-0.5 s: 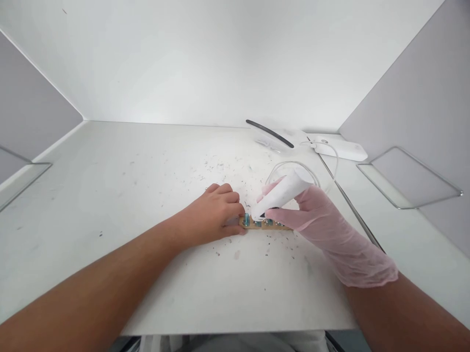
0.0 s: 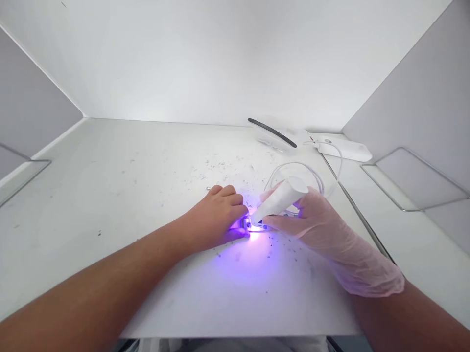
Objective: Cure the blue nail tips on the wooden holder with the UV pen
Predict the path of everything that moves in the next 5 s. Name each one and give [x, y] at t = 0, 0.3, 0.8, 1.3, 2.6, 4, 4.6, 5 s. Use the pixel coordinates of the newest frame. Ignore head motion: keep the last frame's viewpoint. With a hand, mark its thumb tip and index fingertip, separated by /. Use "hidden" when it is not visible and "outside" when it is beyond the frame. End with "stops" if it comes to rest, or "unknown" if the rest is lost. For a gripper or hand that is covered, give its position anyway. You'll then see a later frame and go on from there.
left hand: [248, 235]/[240, 224] [247, 236]/[241, 224] [244, 233]/[237, 226] [221, 201]/[227, 208] [220, 205]/[229, 212] stops

